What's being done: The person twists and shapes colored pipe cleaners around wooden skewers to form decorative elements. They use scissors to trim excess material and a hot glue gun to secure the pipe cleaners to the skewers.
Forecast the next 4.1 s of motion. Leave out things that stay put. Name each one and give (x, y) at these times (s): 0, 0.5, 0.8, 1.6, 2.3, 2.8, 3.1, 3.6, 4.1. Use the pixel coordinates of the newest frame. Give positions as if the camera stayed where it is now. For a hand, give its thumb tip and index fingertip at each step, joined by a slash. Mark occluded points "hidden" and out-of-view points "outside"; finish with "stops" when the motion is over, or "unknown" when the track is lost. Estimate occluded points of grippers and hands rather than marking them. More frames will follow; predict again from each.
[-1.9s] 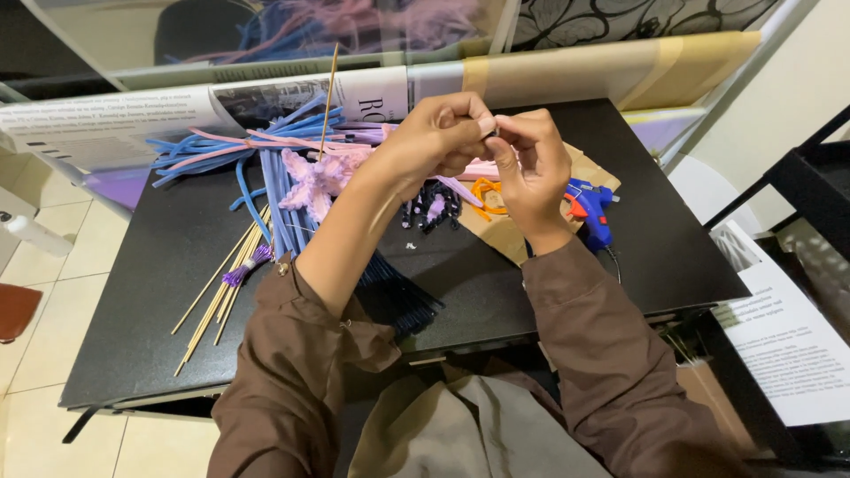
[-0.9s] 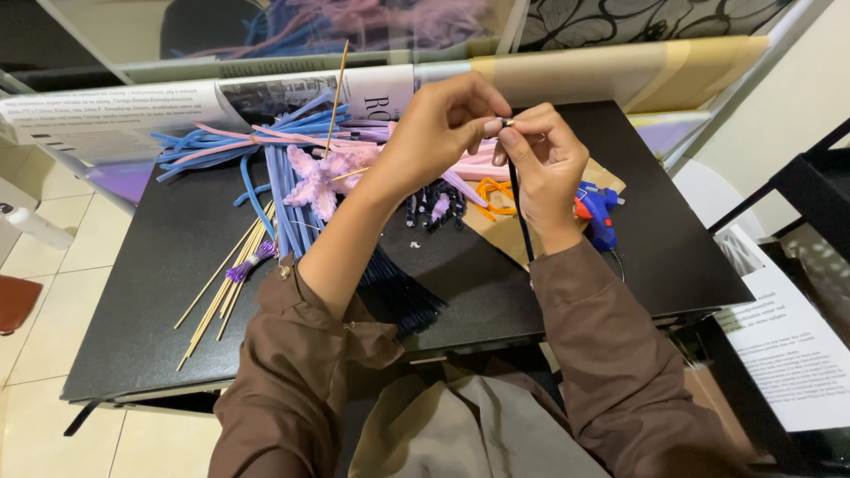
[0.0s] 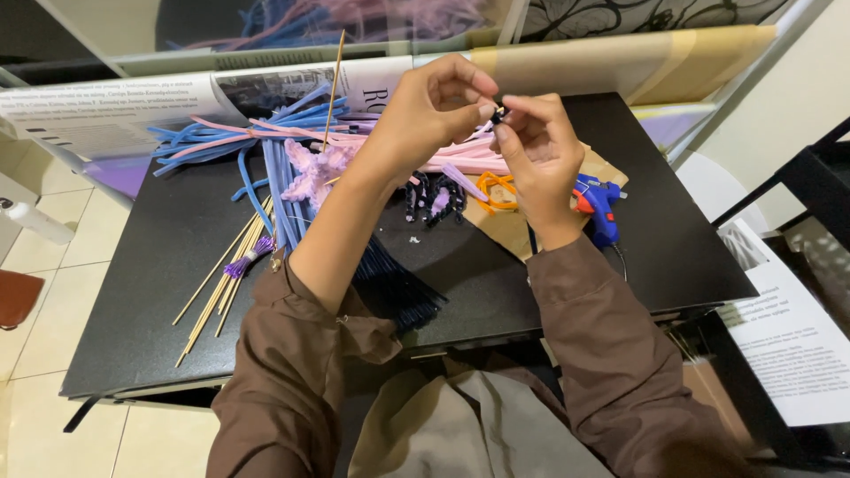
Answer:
dark navy pipe cleaner: (531, 236) (530, 226) (526, 218) (517, 217) (516, 211) (527, 242) (527, 234) (519, 220) (522, 218)
wooden skewer: (335, 181) hidden hidden (384, 120) (362, 163) (346, 182) hidden hidden hidden
left hand: (492, 108)/(490, 95) (497, 115)/(487, 111) (497, 117)/(502, 112) (491, 121)/(485, 126) (485, 111)/(490, 112) (495, 109)/(483, 117) (498, 111)/(486, 118) (499, 122)/(484, 129) (501, 117)/(492, 119)
right hand: (499, 125)/(505, 103) (501, 123)/(504, 117) (507, 121)/(514, 116) (507, 120)/(517, 119) (499, 122)/(503, 123) (493, 128)/(497, 128) (495, 127)/(501, 109) (490, 134)/(499, 120) (501, 127)/(506, 120)

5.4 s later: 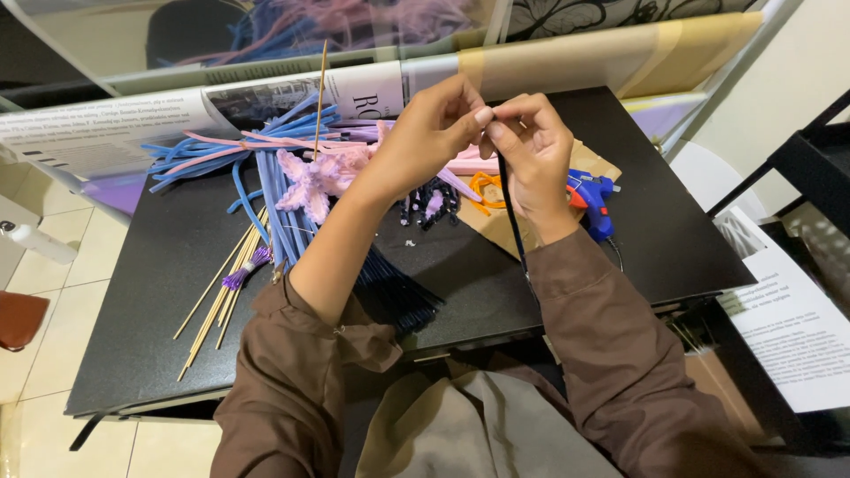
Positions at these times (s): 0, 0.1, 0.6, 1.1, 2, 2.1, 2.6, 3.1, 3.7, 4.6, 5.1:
dark navy pipe cleaner: (511, 212) (511, 212) (511, 212) (508, 215) (517, 204) (516, 202) (513, 205) (513, 208) (511, 210) (472, 126) (467, 161)
wooden skewer: hidden hidden hidden hidden (371, 170) (364, 178) (348, 194) (342, 198) (497, 105) (466, 193) (462, 101)
left hand: (493, 113)/(479, 125) (503, 118)/(477, 128) (489, 104)/(476, 119) (483, 111)/(472, 96) (479, 122)/(478, 131) (477, 125)/(482, 135) (493, 122)/(495, 103) (492, 120)/(488, 122) (492, 107)/(483, 121) (479, 97)/(476, 106) (455, 74)/(451, 80)
right hand: (491, 123)/(497, 119) (491, 124)/(500, 122) (488, 129)/(496, 118) (481, 133)/(479, 118) (508, 112)/(514, 110) (507, 112)/(514, 109) (498, 121)/(501, 119) (492, 119)/(496, 130) (491, 120)/(495, 122) (468, 139)/(478, 122) (453, 111)/(460, 131)

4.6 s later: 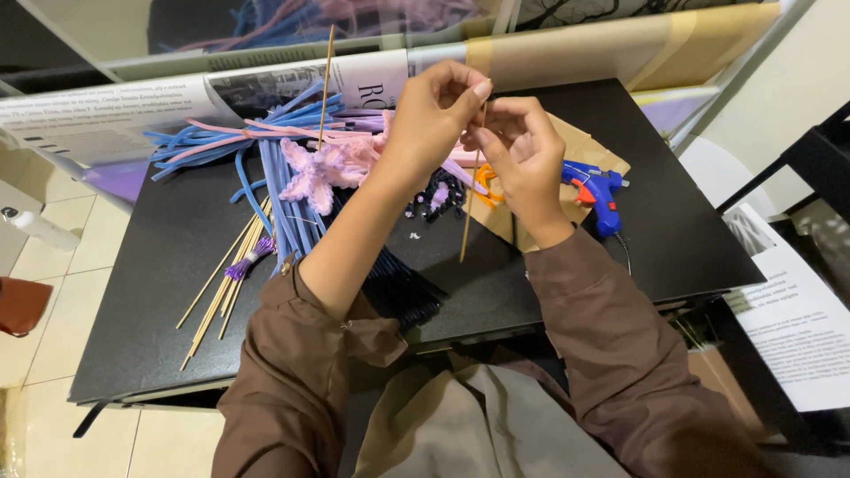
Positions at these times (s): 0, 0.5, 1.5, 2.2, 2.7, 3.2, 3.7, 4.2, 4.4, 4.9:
dark navy pipe cleaner: (481, 117) (474, 152) (463, 213) (472, 223) (450, 231) (457, 224) (454, 230) (449, 224) (442, 224) (467, 85)
wooden skewer: (473, 186) (473, 90) (429, 117) (531, 165) (428, 129) (478, 150) (538, 162) (525, 155) (529, 150) (488, 144)
left hand: (488, 86)/(485, 95) (466, 62)/(462, 68) (435, 135)/(432, 132) (436, 135)/(428, 137) (439, 141)/(431, 147) (438, 133)/(440, 149) (435, 132)/(431, 150) (427, 129)/(422, 145) (426, 130)/(424, 145) (441, 138)/(439, 151)
right hand: (476, 130)/(487, 112) (463, 100)/(469, 122) (443, 124)/(433, 126) (442, 130)/(435, 132) (443, 134)/(429, 124) (448, 130)/(445, 133) (445, 132)/(445, 143) (438, 148)/(430, 139) (437, 146)/(425, 142) (453, 124)/(465, 136)

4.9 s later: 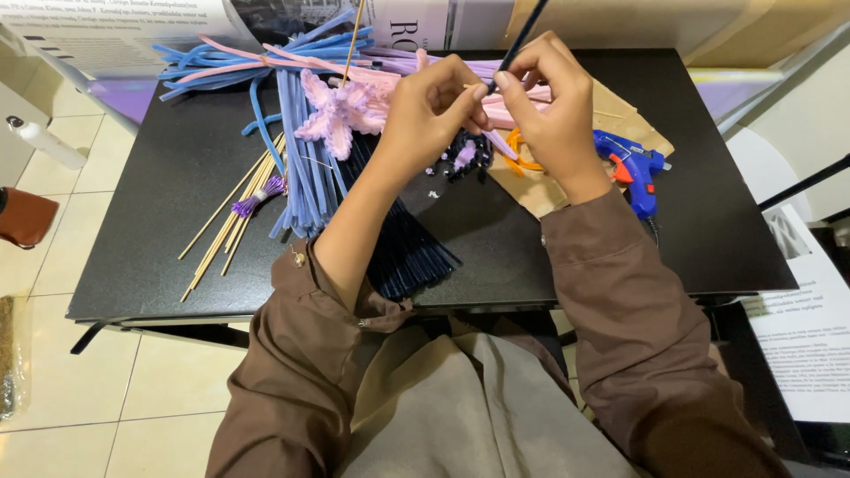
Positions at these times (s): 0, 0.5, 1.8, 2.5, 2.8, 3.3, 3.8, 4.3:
dark navy pipe cleaner: (527, 27) (516, 28) (481, 82) (490, 83) (497, 83) (487, 94) (491, 91) (556, 135)
wooden skewer: (538, 101) hidden (608, 107) (638, 55) (641, 41) (640, 57) (566, 18) (546, 17)
left hand: (487, 87)/(482, 102) (485, 83)/(478, 95) (478, 82)/(470, 96) (489, 88)/(485, 98) (489, 89)/(490, 96) (486, 99)/(481, 106) (472, 72)/(464, 85) (463, 74)/(454, 91)
right hand: (501, 73)/(512, 88) (504, 75)/(530, 50) (481, 90)/(481, 72) (496, 79)/(499, 89) (501, 78)/(506, 86) (487, 95)/(493, 99) (495, 90)/(491, 73) (503, 105)/(494, 79)

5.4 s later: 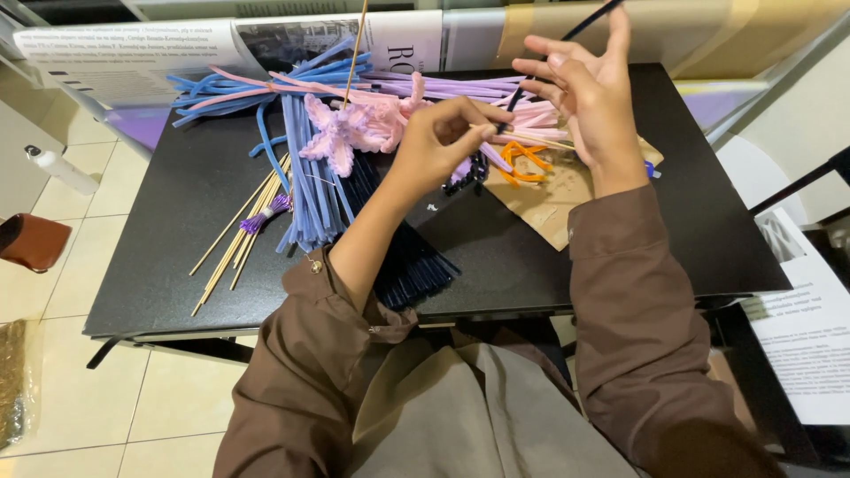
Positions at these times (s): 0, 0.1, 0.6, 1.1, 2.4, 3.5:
dark navy pipe cleaner: (578, 29) (597, 18) (583, 30) (481, 98) (602, 57) (584, 143)
wooden skewer: (545, 142) (538, 132) (577, 51) (610, 50) (594, 102) (608, 77)
left hand: (496, 129)/(489, 136) (483, 111)/(477, 119) (449, 83)/(444, 93) (478, 103)/(474, 107) (474, 120)/(473, 138) (469, 100)/(466, 108)
right hand: (556, 55)/(616, 6) (571, 48)/outside (471, 108)/(484, 57) (487, 107)/(491, 102) (476, 124)/(466, 117) (481, 104)/(487, 116)

